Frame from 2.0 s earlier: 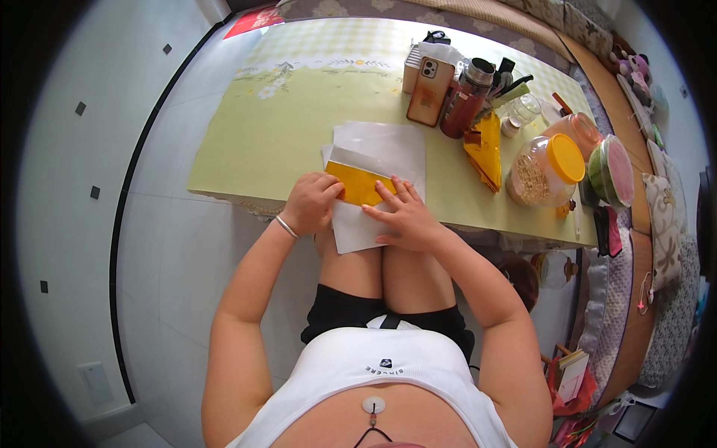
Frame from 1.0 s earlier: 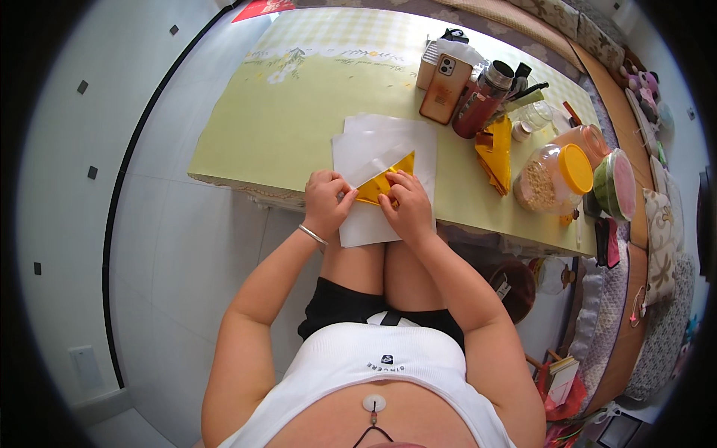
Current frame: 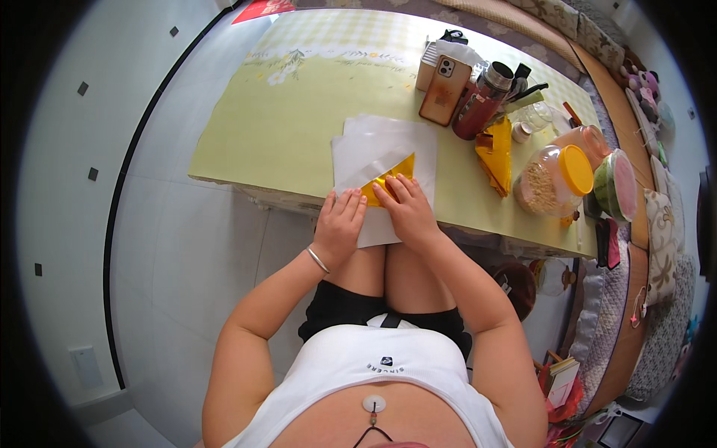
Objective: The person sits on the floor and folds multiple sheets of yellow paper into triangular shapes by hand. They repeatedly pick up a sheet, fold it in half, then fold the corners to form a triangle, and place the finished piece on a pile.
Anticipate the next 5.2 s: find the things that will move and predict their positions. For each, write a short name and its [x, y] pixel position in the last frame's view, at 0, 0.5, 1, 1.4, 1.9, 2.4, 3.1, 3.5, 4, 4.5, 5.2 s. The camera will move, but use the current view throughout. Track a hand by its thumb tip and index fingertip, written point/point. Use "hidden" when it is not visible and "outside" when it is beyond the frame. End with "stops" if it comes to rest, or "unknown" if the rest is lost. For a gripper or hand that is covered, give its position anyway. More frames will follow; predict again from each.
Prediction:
gold foil paper sheet with white back: [382, 184] [387, 188] [394, 191] [391, 192] [385, 180] [379, 172] [381, 184] [425, 167] [510, 150] [500, 151] [500, 151]
gold foil paper sheet with white back: hidden hidden hidden hidden [385, 203] [385, 203] [385, 203] [403, 192] [411, 172] [399, 178] [388, 182]
left hand: [359, 217]/[362, 199] [366, 194]/[355, 175] [376, 185]/[376, 175] [363, 209]/[362, 187] [348, 184]/[348, 178] [330, 177]/[333, 175] [337, 184]/[339, 182] [384, 194]/[377, 165] [394, 229]/[392, 187] [380, 239]/[380, 193] [356, 240]/[364, 185]
right hand: [392, 204]/[379, 185] [396, 165]/[378, 147] [401, 170]/[395, 170] [411, 193]/[405, 165] [424, 183]/[419, 166] [419, 181]/[416, 179] [415, 195]/[413, 196] [459, 188]/[454, 181] [509, 171]/[509, 159] [466, 185]/[472, 164] [430, 219]/[421, 195]

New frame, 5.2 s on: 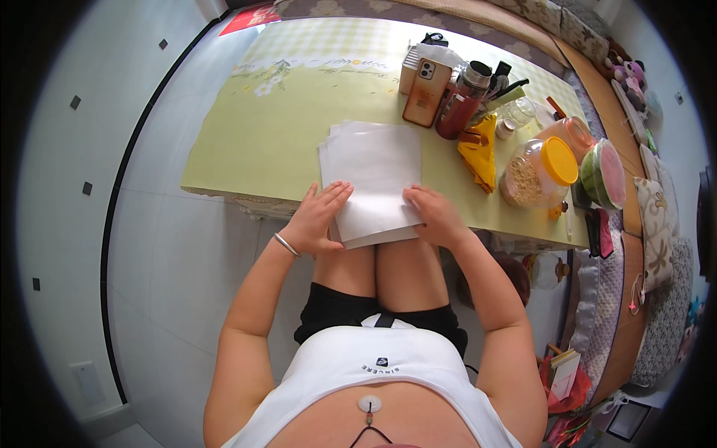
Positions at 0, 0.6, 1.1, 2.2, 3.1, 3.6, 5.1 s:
gold foil paper sheet with white back: [374, 185] [371, 170] [369, 171] [370, 174] [372, 177] [376, 192] [369, 201]
left hand: [346, 243]/[351, 188] [334, 185]/[329, 192] [335, 185]/[328, 192] [330, 187]/[322, 164] [334, 170]/[335, 171] [337, 185]/[331, 187] [333, 187]/[325, 186]
right hand: [418, 219]/[407, 195] [403, 167]/[412, 173] [403, 166]/[415, 175] [406, 180]/[411, 157] [411, 160]/[411, 165] [410, 185]/[414, 193] [403, 212]/[412, 217]

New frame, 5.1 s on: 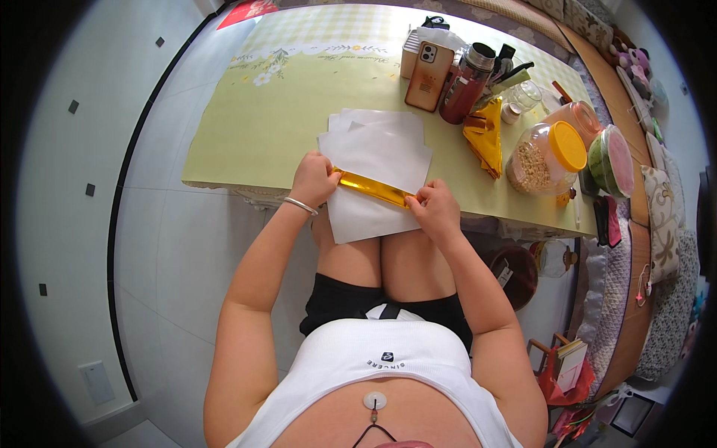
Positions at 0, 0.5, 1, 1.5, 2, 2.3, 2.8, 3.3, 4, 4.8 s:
gold foil paper sheet with white back: [373, 188] [381, 191] [368, 187] [371, 187] [384, 191] [382, 176] [368, 170] [365, 165] [362, 158] [364, 150]
left hand: [336, 175]/[328, 173] [354, 189]/[374, 184] [322, 186]/[344, 168] [356, 205]/[348, 174] [351, 181]/[360, 183] [354, 179]/[361, 174] [350, 202]/[346, 197] [343, 184]/[337, 183] [330, 161]/[321, 166] [380, 189]/[359, 147]
right hand: [409, 199]/[417, 204] [397, 198]/[404, 172] [404, 212]/[401, 192] [406, 205]/[401, 190] [435, 194]/[426, 169] [407, 197]/[407, 196] [395, 201]/[396, 202] [393, 172]/[397, 172] [384, 142]/[392, 143] [388, 135]/[391, 134]

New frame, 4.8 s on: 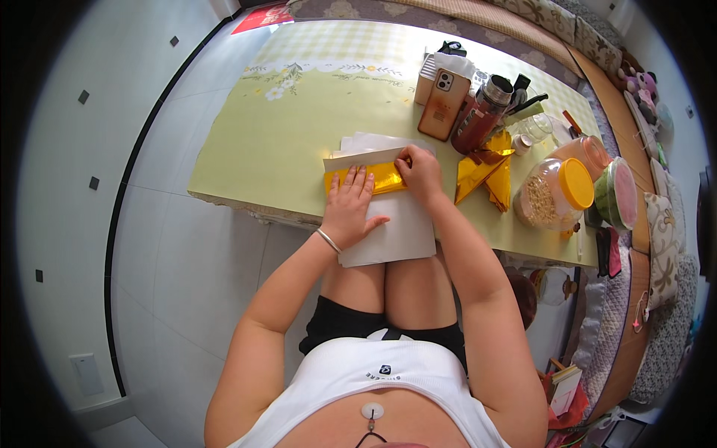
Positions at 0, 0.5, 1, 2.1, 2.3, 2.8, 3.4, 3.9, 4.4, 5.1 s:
gold foil paper sheet with white back: [373, 176] [374, 174] [377, 176] [363, 185] [368, 184] [369, 184] [364, 188] [377, 199] stops
left hand: [388, 217]/[369, 173] [387, 215]/[380, 175] [371, 220]/[361, 177] [384, 205]/[381, 203] [380, 199]/[373, 203] [377, 197]/[371, 205] [338, 209]/[344, 202] [353, 220]/[357, 214] [354, 210]/[347, 212] [356, 206]/[348, 210]
right hand: [398, 161]/[402, 160] [401, 160]/[405, 157] [398, 200]/[402, 170] [399, 201]/[400, 195] [400, 195]/[401, 177] [376, 233]/[385, 190] [372, 242]/[369, 198] [396, 218]/[390, 204] [381, 213]/[391, 215] [381, 209]/[380, 198]

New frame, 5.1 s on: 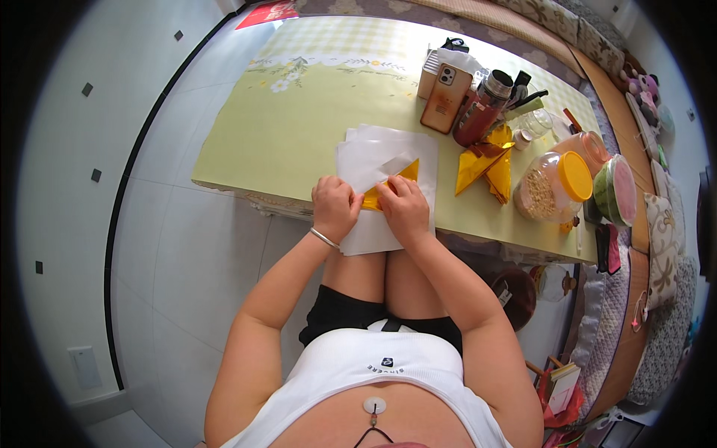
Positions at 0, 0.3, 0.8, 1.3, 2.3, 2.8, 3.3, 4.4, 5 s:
gold foil paper sheet with white back: [384, 187] [384, 187] [393, 193] [396, 196] [391, 194] [392, 193] [384, 172] [457, 176] [469, 164]
left hand: [359, 196]/[350, 199] [354, 210]/[360, 201] [372, 196]/[357, 177] [379, 195]/[384, 183] [373, 224]/[371, 196] [365, 215]/[372, 193] [347, 179]/[343, 176] [408, 168]/[408, 151] [451, 161]/[449, 157]
right hand: [383, 199]/[383, 188] [386, 202]/[378, 185] [415, 174]/[411, 168] [401, 174]/[388, 160] [406, 196]/[400, 167] [413, 197]/[403, 167] [417, 181]/[417, 171] [486, 201]/[487, 192] [455, 195]/[463, 174]

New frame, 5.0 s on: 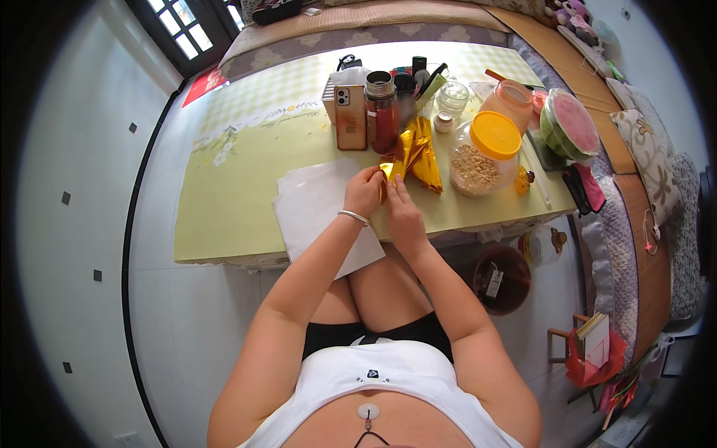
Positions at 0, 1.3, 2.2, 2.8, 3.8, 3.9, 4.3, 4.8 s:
gold foil paper sheet with white back: [391, 169] [422, 130] [419, 150] stops
gold foil paper sheet with white back: [325, 218] [325, 218] [312, 231] [309, 220] [309, 219] [309, 219] [310, 218] [303, 225]
left hand: [379, 172]/[380, 168] [351, 208]/[353, 199] [328, 274]/[323, 256] [300, 235]/[296, 221] [298, 232]/[291, 223] [298, 232]/[291, 222] [319, 240]/[323, 220] [300, 261]/[284, 232]
right hand: [390, 203]/[389, 181] [421, 145]/[427, 130] [370, 265]/[354, 234] [365, 213]/[367, 214] [359, 201]/[369, 205] [358, 201]/[369, 206] [350, 201]/[358, 185] [360, 233]/[359, 204]

